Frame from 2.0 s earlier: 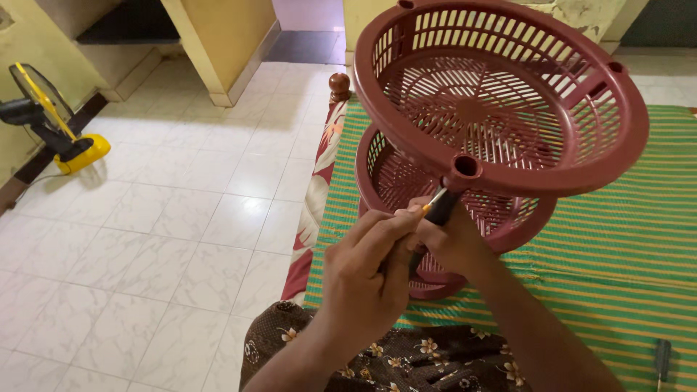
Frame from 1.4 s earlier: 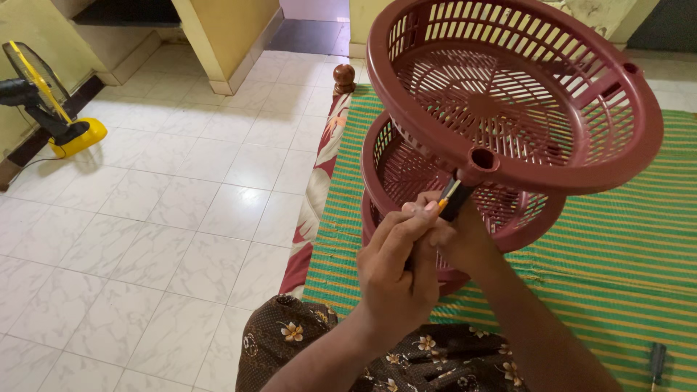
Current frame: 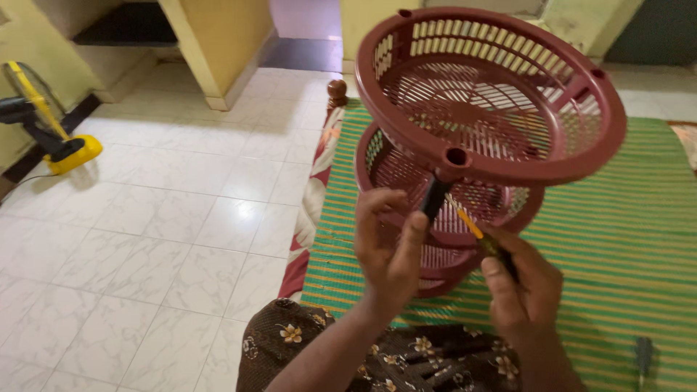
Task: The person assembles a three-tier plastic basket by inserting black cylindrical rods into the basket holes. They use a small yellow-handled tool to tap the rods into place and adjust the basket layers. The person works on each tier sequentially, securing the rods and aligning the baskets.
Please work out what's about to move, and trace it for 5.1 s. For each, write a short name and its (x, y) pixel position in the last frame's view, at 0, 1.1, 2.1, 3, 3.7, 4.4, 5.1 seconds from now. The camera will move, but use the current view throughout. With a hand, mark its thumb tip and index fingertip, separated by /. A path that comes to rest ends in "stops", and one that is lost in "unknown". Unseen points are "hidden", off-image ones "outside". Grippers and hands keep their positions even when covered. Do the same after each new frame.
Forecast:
maroon tiered basket rack with black rods: (446, 207) (440, 207) (430, 207) (434, 199) (420, 189) stops
single round maroon basket tray: (485, 100) (482, 107) (465, 115) (460, 113) outside outside (669, 266)
yellow-handled screwdriver: (481, 237) (507, 234) (506, 230) (510, 196) (672, 346) outside (608, 299)
left hand: (420, 214)/(403, 196) (445, 184)/(446, 210) (462, 187)/(456, 214) (455, 185)/(456, 191) (581, 282)/(576, 282) outside/(667, 355) (638, 345)/(599, 285)
right hand: (491, 259)/(489, 228) (508, 235)/(511, 213) (507, 243)/(510, 223) (505, 197)/(520, 172) outside outside outside/(668, 267)

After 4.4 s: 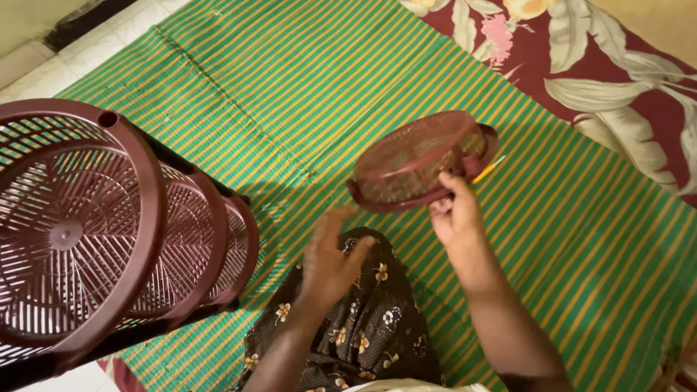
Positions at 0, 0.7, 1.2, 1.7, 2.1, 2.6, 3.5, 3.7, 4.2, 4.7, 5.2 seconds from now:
maroon tiered basket rack with black rods: (114, 240) (114, 240) (114, 240) (114, 240) (114, 240) (114, 240) (114, 240) (114, 240) (62, 229) outside (17, 228)
single round maroon basket tray: (419, 160) (320, 121) (320, 142) (280, 140) (305, 155) (420, 185) (547, 194) stops
yellow-handled screwdriver: (485, 173) (290, 202) (25, 269) stops
dark gray screwdriver: hidden hidden hidden (406, 147) (401, 158) (486, 253) (402, 221) (318, 205) (181, 235) (134, 216) (84, 196)
left hand: (371, 239)/(350, 206) (309, 243)/(271, 204) (262, 264)/(242, 227) (269, 232)/(261, 208) (276, 226)/(279, 202) (381, 217)/(382, 197) (280, 297)/(282, 284) outside (141, 328)/(105, 318) (76, 309)/(44, 298) (83, 289)/(52, 284)
right hand: (446, 176)/(450, 173) (272, 210)/(254, 183) (23, 187)/outside (396, 138)/(400, 130) (390, 163)/(393, 160) (471, 239)/(468, 241) (388, 214)/(381, 211) (288, 219)/(282, 195) (132, 221)/(132, 218) outside outside

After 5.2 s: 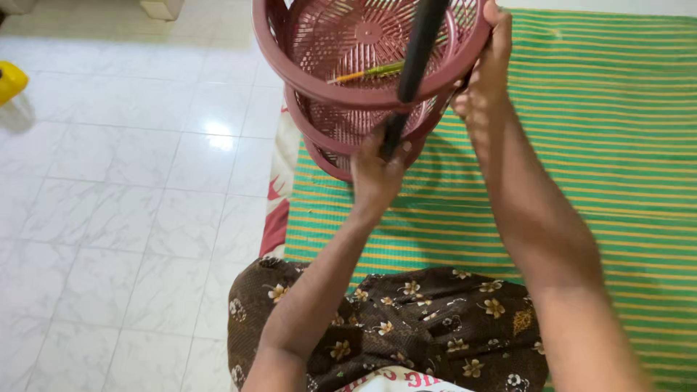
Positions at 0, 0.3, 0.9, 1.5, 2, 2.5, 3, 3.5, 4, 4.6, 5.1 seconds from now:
maroon tiered basket rack with black rods: (370, 65) (407, 76) (413, 83) (418, 82) (398, 107) (398, 117) (400, 123) (392, 119) (397, 116) (390, 115) (380, 118)
dark gray screwdriver: (462, 85) (458, 117) (447, 180) (506, 130) (472, 148) (446, 171) (424, 11) (360, 55) (361, 70) (430, 55) (545, 61)
left hand: (401, 142)/(392, 122) (365, 121)/(363, 99) (327, 122)/(316, 96) (384, 74)/(360, 49) (310, 76)/(311, 65) (304, 93)/(305, 82) (314, 105)/(290, 64) (302, 90)/(301, 59) (316, 146)/(296, 80) (336, 153)/(302, 107) (310, 135)/(288, 104)
right hand: outside/(453, 20) (484, 57)/(463, 81) (455, 141)/(442, 153) (501, 105)/(496, 97) (444, 135)/(452, 147) (416, 178)/(418, 189) (430, 5)/(419, 4) (373, 55)/(377, 24) (378, 67)/(388, 42) (447, 57)/(461, 33) (570, 77)/(603, 70)

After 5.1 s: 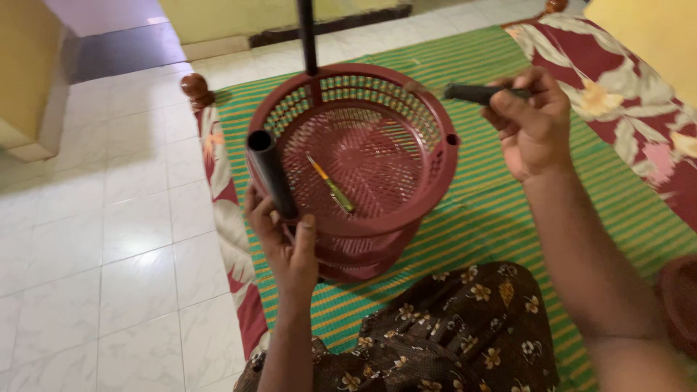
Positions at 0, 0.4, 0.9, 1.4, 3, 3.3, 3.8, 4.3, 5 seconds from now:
maroon tiered basket rack with black rods: (354, 174) (394, 148) (394, 148) (394, 148) hidden hidden (371, 205) (368, 195) (355, 165)
yellow-handled screwdriver: (331, 185) (331, 185) (331, 185) (331, 185) (554, 226) (565, 181) hidden hidden hidden
dark gray screwdriver: (477, 94) (550, 178) (561, 231) (646, 206) (646, 206) (646, 206) hidden hidden hidden
left hand: (306, 213)/(274, 191) (456, 271)/(457, 257) (517, 225)/(503, 204) (498, 221)/(501, 212) unknown
right hand: (499, 101)/(518, 89) (571, 184)/(562, 186) (566, 238)/(571, 235) (559, 166)/(558, 159) (556, 221)/(565, 219) (563, 172)/(578, 163) (440, 130)/(403, 105) (252, 144)/(193, 134) (172, 163)/(191, 187)

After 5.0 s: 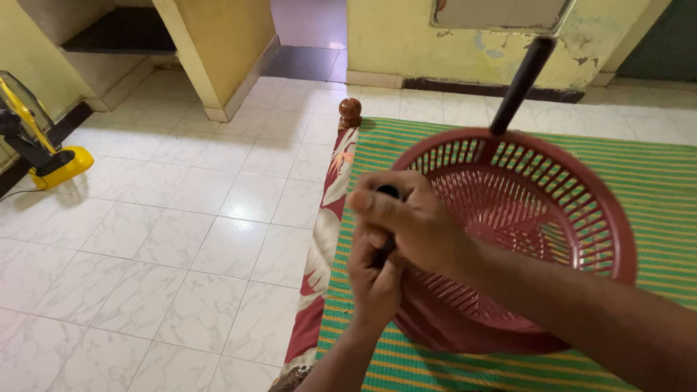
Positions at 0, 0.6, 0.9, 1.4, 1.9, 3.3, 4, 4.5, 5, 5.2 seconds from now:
maroon tiered basket rack with black rods: (501, 245) (506, 249) (502, 245) (493, 247) (492, 247) (474, 245) (481, 243) stops
yellow-handled screwdriver: hidden hidden hidden hidden hidden hidden outside outside (585, 385) (473, 359)
left hand: (401, 247)/(394, 230) (414, 238)/(411, 211) (410, 242)/(409, 213) (421, 252)/(398, 198) (413, 265)/(398, 200) (387, 230)/(372, 209) outside (525, 378)/(533, 364) (390, 310)/(383, 284) (436, 373)/(435, 336)
right hand: (361, 191)/(358, 213) (411, 166)/(405, 194) (382, 188)/(402, 201) (406, 193)/(411, 205) (426, 183)/(418, 204) (489, 165)/(454, 162) outside outside unknown

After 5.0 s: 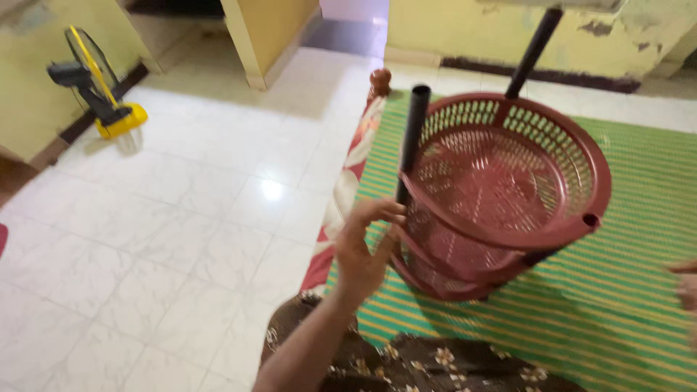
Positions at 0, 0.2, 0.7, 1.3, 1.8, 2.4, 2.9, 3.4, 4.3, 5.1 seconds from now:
yellow-handled screwdriver: (564, 323) (461, 271) (402, 212) (434, 190) (444, 138) (423, 137) (481, 106) (446, 122) (555, 101) (479, 169)
left hand: (398, 225)/(395, 204) (427, 268)/(430, 238) (400, 238)/(410, 249) (422, 181)/(392, 131) (415, 181)/(405, 131) (415, 176)/(412, 156) (413, 162)/(413, 150) (413, 160)/(413, 145) (421, 159)/(422, 147) (420, 173)/(434, 136)

